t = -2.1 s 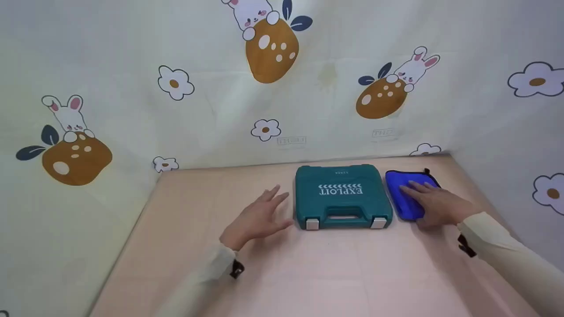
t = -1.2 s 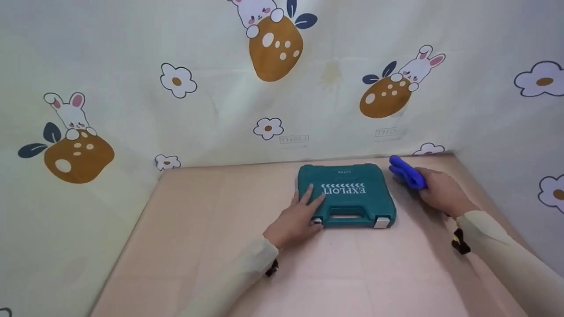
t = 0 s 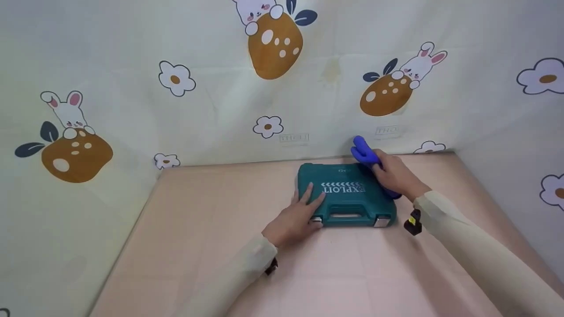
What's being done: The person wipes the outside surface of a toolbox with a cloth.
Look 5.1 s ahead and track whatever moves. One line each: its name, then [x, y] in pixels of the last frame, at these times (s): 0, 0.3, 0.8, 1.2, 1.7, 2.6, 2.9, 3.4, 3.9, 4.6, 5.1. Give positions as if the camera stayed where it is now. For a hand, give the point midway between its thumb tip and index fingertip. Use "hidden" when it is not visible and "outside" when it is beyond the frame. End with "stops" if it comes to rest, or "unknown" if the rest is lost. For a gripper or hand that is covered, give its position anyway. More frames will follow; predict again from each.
blue cloth with black trim: [373, 164] [355, 160] [329, 168] [322, 170] [323, 171] [323, 171] [323, 170] [326, 169] [341, 167] [353, 167] [364, 166]
right hand: [365, 161] [348, 163] [316, 175] [304, 183] [303, 186] [306, 184] [308, 184] [312, 183] [328, 179] [339, 178] [352, 176]

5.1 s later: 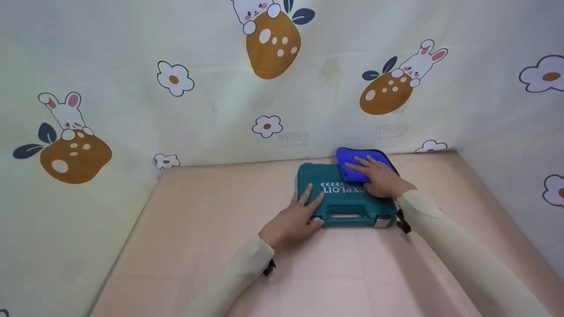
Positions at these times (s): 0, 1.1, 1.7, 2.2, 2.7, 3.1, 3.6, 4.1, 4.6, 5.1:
blue cloth with black trim: [364, 166] [371, 165] hidden hidden [375, 169] [376, 170] [377, 173] [375, 177] [362, 180] [347, 180]

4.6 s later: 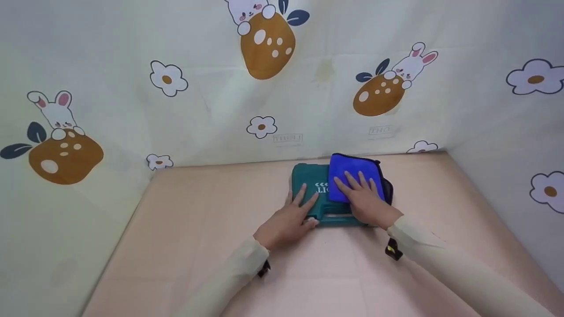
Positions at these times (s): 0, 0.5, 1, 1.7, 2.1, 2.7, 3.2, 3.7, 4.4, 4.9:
blue cloth with black trim: [355, 180] [341, 180] [329, 182] [320, 184] [319, 185] [318, 192] [318, 195] [324, 196] [332, 195] [336, 195]
left hand: [314, 210] [312, 208] [302, 206] stops
right hand: [338, 194] [323, 195] [312, 196] [303, 197] [302, 201] [305, 210] [310, 213] [321, 213] [337, 211] [342, 209]

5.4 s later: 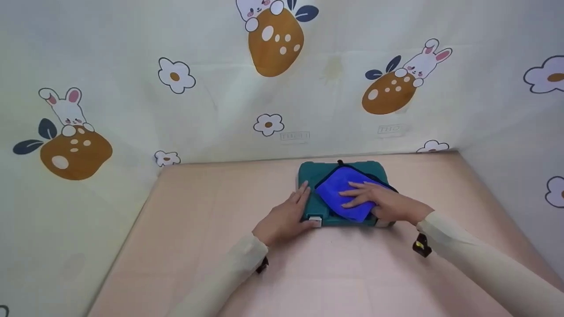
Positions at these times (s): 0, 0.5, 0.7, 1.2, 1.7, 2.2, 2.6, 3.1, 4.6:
blue cloth with black trim: [351, 193] [358, 192] [363, 193] [371, 192] [381, 193] [389, 199] [381, 206] [370, 208] [330, 216]
right hand: [355, 210] [362, 210] [365, 210] [375, 208] [379, 211] [374, 216] [361, 226] [347, 227] [317, 246]

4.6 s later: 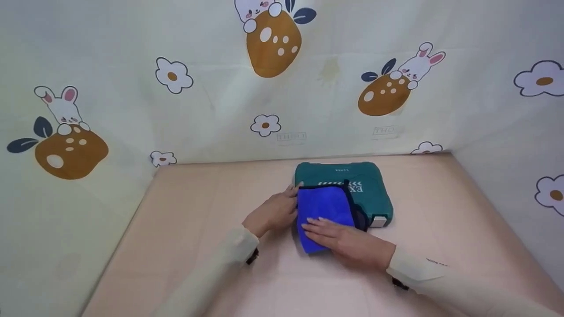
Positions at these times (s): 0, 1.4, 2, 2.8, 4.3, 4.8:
blue cloth with black trim: [326, 216] [324, 217] [344, 217] [364, 216] [378, 197] [386, 179]
right hand: [313, 246] [315, 247] [336, 247] [361, 248] [378, 214] [378, 179]

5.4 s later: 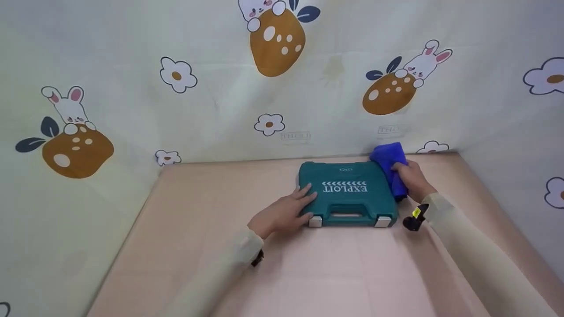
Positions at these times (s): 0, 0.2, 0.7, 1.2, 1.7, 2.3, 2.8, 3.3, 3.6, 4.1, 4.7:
blue cloth with black trim: [392, 167] [392, 169] [394, 175] [396, 181] [398, 184] [398, 184] [399, 186] [400, 195] [400, 202] [403, 197] [400, 157]
right hand: [390, 168] [390, 170] [391, 176] [394, 182] [395, 187] [394, 189] [395, 190] [396, 200] [394, 203] [399, 193] [402, 153]

